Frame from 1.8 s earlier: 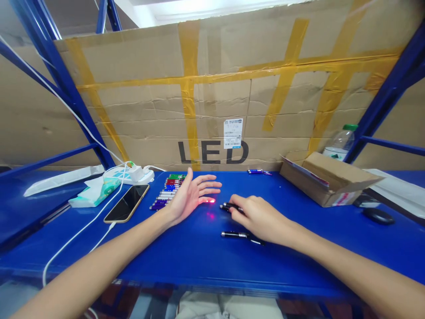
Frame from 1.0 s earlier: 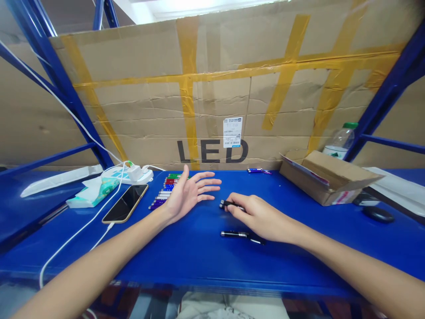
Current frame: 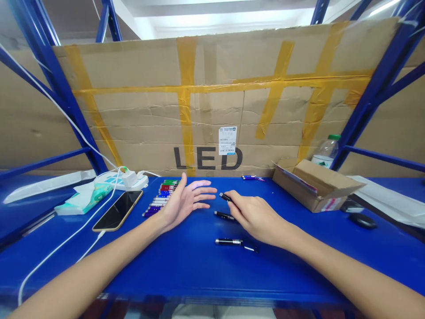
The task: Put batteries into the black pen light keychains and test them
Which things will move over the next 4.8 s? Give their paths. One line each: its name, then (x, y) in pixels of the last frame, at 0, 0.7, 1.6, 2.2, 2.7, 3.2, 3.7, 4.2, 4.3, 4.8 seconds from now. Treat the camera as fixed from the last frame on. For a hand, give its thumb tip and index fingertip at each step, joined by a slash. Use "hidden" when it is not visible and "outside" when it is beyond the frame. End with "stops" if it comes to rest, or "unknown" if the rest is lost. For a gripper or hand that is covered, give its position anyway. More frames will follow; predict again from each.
black pen light keychain: (230, 199) (223, 215) stops
black pen light keychain: (228, 242) (228, 242) (228, 242) (224, 241) (224, 236) (230, 195) (239, 181) (240, 185) (240, 185) (236, 187)
black pen light barrel without cap: (224, 216) hidden (221, 221) (191, 212) stops
left hand: (188, 170)/(213, 183) (186, 170)/(212, 182) (187, 170)/(212, 183) (187, 170)/(212, 183) (203, 182)/(205, 188) (199, 210)/(196, 214) (196, 189)/(198, 194) (186, 169)/(196, 177) (182, 167)/(196, 175) (172, 162)/(192, 171)
right hand: (228, 204)/(226, 204) (225, 218)/(222, 220) (222, 226)/(230, 229) (219, 235)/(228, 233) (226, 240)/(234, 239) (230, 196)/(234, 200) (238, 181)/(241, 185) (235, 184)/(232, 188) (234, 186)/(233, 191) (233, 188)/(230, 194)

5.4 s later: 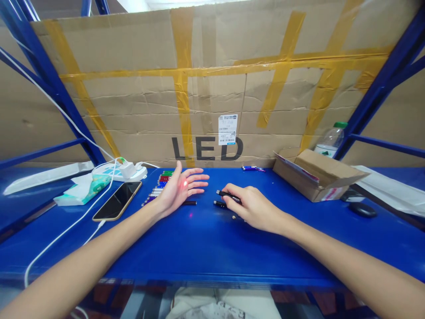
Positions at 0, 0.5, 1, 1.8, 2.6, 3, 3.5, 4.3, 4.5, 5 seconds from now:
black pen light keychain: (228, 196) (226, 205) (227, 196) (229, 197) (226, 197) (223, 199) (223, 200) (225, 198) (223, 203) (223, 203)
right hand: (223, 199)/(221, 203) (222, 206)/(224, 212) (223, 199)/(224, 201) (225, 201)/(226, 203) (222, 201)/(224, 203) (223, 203)/(223, 206) (223, 204)/(224, 207) (225, 204)/(222, 202) (223, 207)/(220, 206) (222, 206)/(220, 207)

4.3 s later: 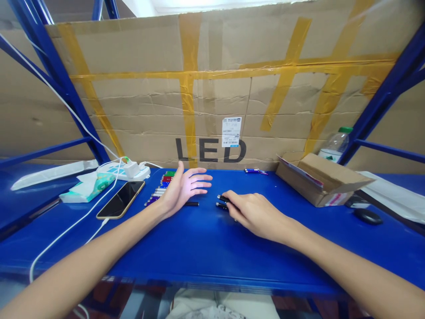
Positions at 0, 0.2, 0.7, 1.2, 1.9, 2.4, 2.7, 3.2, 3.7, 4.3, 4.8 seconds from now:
black pen light keychain: (227, 200) (225, 205) (226, 205) (226, 209) (225, 234) stops
black pen light barrel without cap: (191, 204) (191, 204) (191, 204) (191, 204) (191, 204) (191, 204) (193, 203) (200, 204) (213, 208) stops
left hand: (184, 159)/(207, 171) (186, 160)/(208, 173) (185, 159)/(208, 172) (185, 160)/(208, 173) (204, 188)/(203, 190) (199, 191)/(191, 197) (199, 200)/(192, 202) (204, 207)/(202, 207) (216, 212)/(220, 210) stops
right hand: (227, 205)/(224, 204) (226, 209)/(222, 208) (224, 208)/(222, 209) (225, 212)/(226, 215) (227, 245)/(232, 238) (239, 185)/(243, 191) (243, 189)/(245, 195) (240, 191)/(248, 198) (240, 190)/(247, 197) (239, 198)/(241, 199) (239, 221)/(237, 217)

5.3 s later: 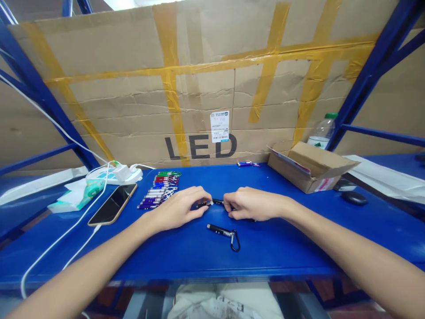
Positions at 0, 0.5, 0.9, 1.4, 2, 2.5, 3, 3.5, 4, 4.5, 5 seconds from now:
silver button battery: (226, 207) (222, 201) (219, 196) (213, 202) (213, 201) hidden hidden hidden hidden hidden hidden
silver button battery: hidden hidden hidden hidden hidden (234, 210) hidden hidden hidden (215, 201) (214, 203)
left hand: (207, 207)/(211, 203) (211, 205)/(211, 201) (214, 207)/(213, 202) (216, 209)/(214, 203) (216, 206)/(213, 202) (210, 200)/(210, 197) (211, 203)/(212, 200) (211, 204)/(212, 200) (211, 204)/(212, 201) (213, 206)/(214, 202) (214, 207)/(215, 203)
right hand: (233, 215)/(232, 215) (230, 218)/(233, 216) (218, 196)/(223, 196) (213, 202)/(213, 198) (205, 206)/(216, 200) (236, 208)/(239, 209) (236, 213)/(236, 214) (229, 209)/(232, 215) (233, 216)/(231, 216) (218, 201)/(219, 202) (218, 202)/(220, 206)

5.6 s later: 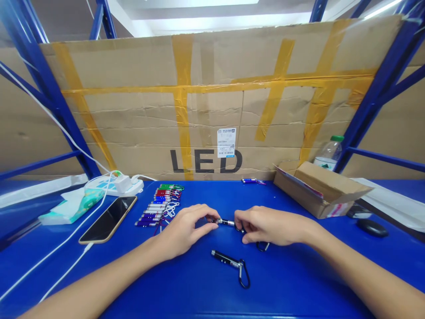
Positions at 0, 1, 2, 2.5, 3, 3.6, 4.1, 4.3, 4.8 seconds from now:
silver button battery: (243, 232) hidden hidden (227, 231) (223, 218) (220, 220) (218, 223) (218, 223) hidden
left hand: (216, 225)/(220, 221) (217, 228)/(223, 226) (213, 220)/(216, 217) (216, 223)/(217, 218) (219, 229)/(220, 220) (220, 232)/(219, 225) (221, 232)/(219, 225) (221, 232)/(218, 225) (219, 228)/(217, 222)
right hand: (245, 241)/(242, 233) (228, 217)/(228, 222) (231, 233)/(230, 235) (228, 218)/(228, 224) (225, 215)/(224, 216) (223, 215)/(224, 217) (222, 221)/(222, 225) stops

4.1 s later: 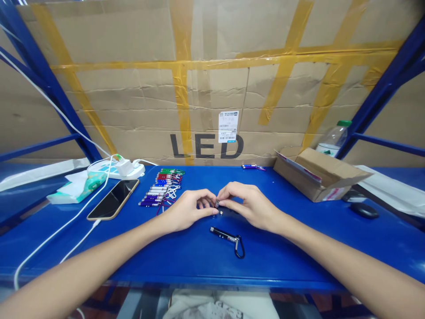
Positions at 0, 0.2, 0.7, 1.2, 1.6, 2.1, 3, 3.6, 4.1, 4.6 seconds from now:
black pen light barrel without cap: (214, 204) (214, 203) (212, 201) (211, 199) (211, 196) (214, 200) (214, 200) (213, 195) (214, 200) (214, 202)
silver button battery: (221, 213) (221, 213) (221, 213) (221, 212) (221, 205) (222, 196) (222, 193) hidden hidden hidden
left hand: (220, 212)/(218, 206) (220, 211)/(218, 206) (219, 208)/(217, 203) (214, 202)/(214, 200) (213, 201)/(213, 197) (216, 206)/(217, 201) (217, 206)/(217, 202) (215, 202)/(216, 198) (218, 207)/(218, 203) (219, 209)/(218, 203)
right hand: (221, 202)/(221, 205) (221, 202)/(221, 205) (219, 201)/(220, 207) (223, 211)/(225, 211) (223, 214)/(224, 218) (225, 195)/(227, 198) (224, 192)/(227, 196) (230, 207)/(232, 213) (223, 196)/(221, 198) (219, 196)/(221, 201)

